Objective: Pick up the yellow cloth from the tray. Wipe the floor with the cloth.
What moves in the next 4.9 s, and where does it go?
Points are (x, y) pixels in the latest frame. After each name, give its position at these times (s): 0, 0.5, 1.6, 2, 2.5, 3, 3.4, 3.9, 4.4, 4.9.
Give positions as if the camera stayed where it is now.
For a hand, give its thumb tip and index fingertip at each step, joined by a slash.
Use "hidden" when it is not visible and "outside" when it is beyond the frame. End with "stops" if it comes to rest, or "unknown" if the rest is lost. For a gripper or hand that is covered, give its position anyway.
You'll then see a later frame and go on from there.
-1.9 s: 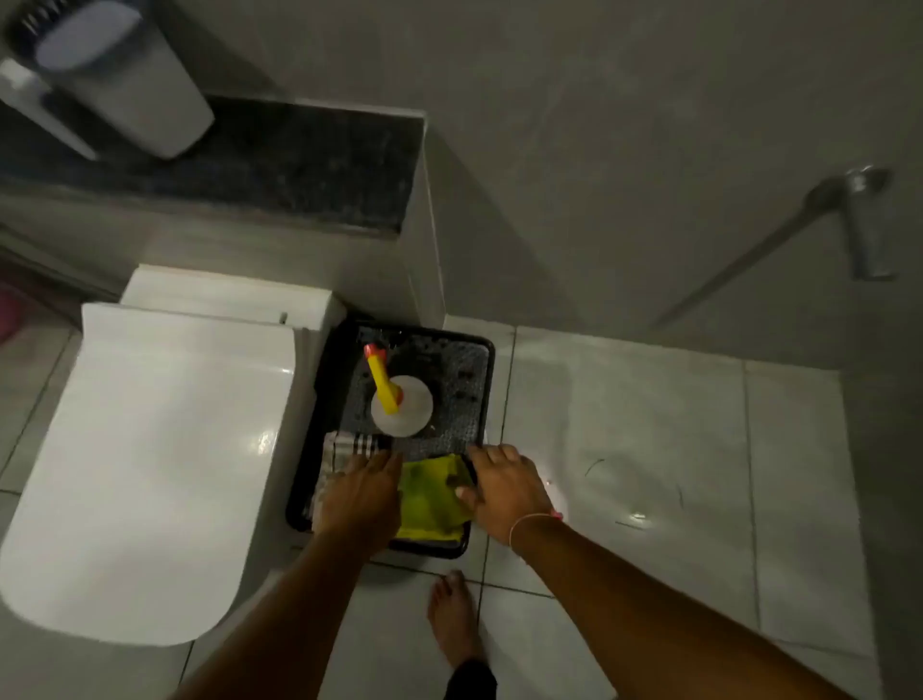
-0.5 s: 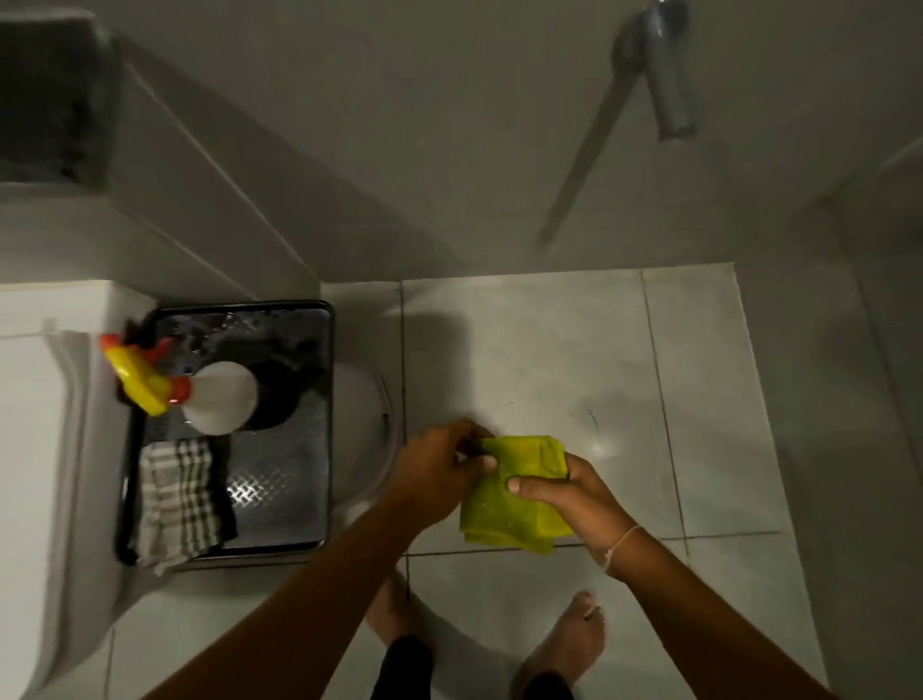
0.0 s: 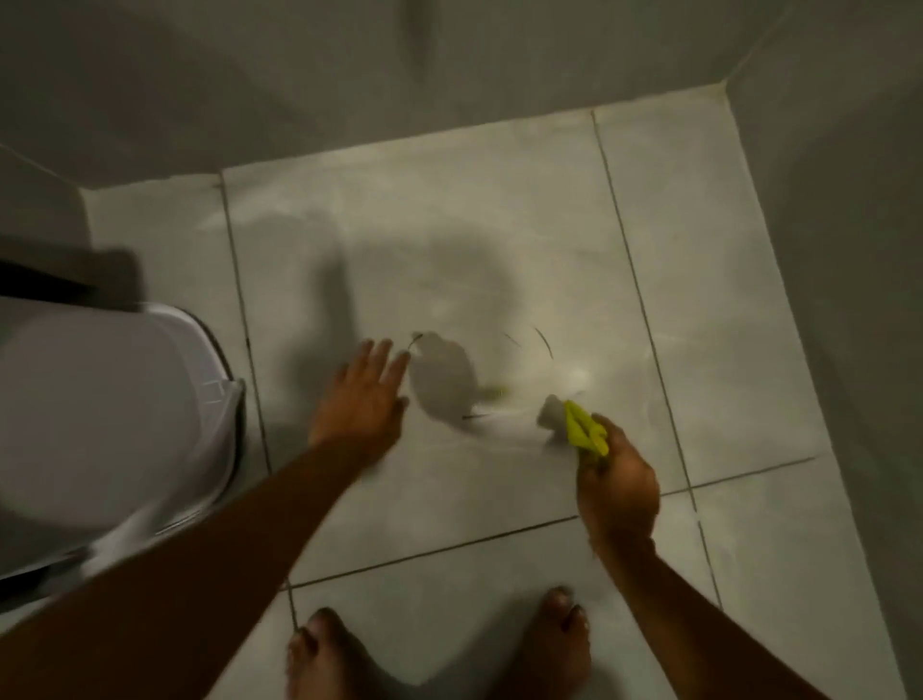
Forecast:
yellow cloth: (584, 430) (624, 387) (562, 271) (518, 221) (433, 314) (451, 331) (427, 378) (353, 446) (428, 481) (556, 383)
left hand: (402, 396)/(401, 349) (361, 331)/(345, 289) (357, 330)/(345, 285) stops
right hand: (588, 440)/(594, 421) (597, 409)/(616, 370) (530, 287)/(549, 251) (495, 250)/(500, 212) (449, 357)/(412, 333) (458, 373)/(432, 345) (430, 426)/(402, 392) (355, 500)/(325, 472) (427, 534)/(394, 495) (531, 418)/(537, 373)

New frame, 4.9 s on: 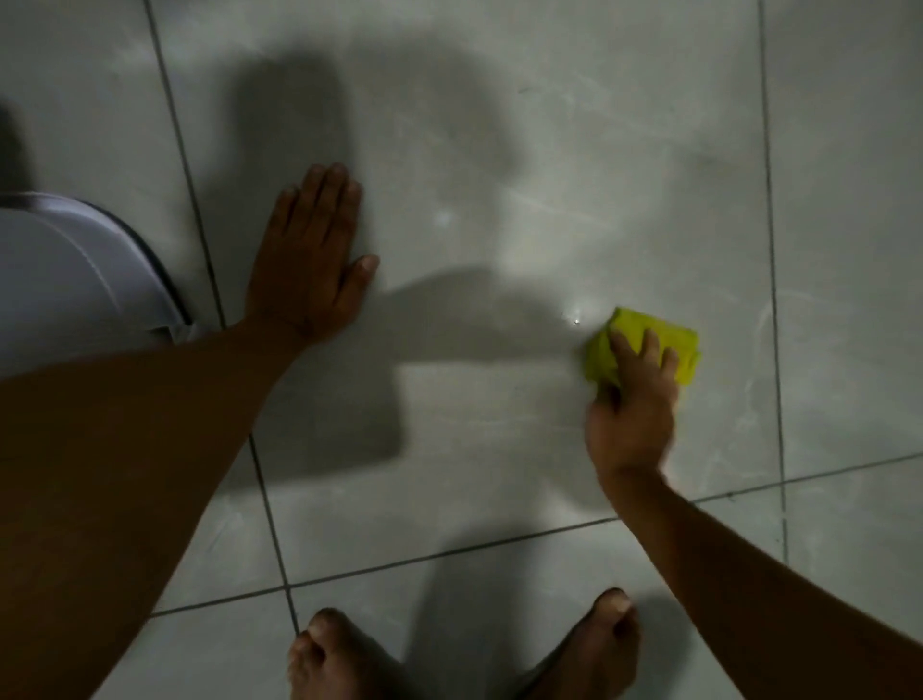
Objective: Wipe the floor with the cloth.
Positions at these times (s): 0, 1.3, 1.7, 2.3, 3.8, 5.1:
yellow cloth: (643, 349) (599, 431) (665, 417) (766, 396) (579, 132) (663, 345)
right hand: (607, 396)/(616, 334) (607, 504)/(562, 445) unknown

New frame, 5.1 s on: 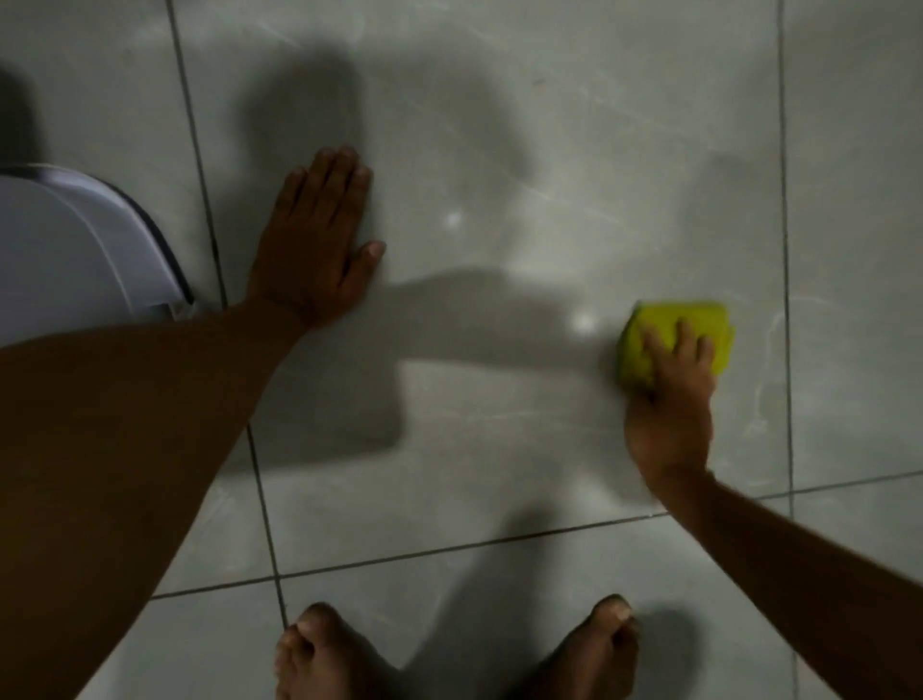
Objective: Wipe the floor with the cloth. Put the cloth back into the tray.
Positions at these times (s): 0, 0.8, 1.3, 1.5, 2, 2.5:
yellow cloth: (675, 343) (471, 360) (553, 312) (668, 253) (516, 354) (488, 686)
left hand: (374, 237)/(357, 164) (372, 238)/(356, 166) (373, 238)/(356, 166) (374, 238)/(359, 168) (372, 258)/(359, 187) (286, 614)/(354, 581)
right hand: (639, 393)/(650, 324) (481, 411)/(431, 378) (552, 362)/(518, 313) (643, 308)/(637, 244) (521, 410)/(480, 366) outside/(482, 522)

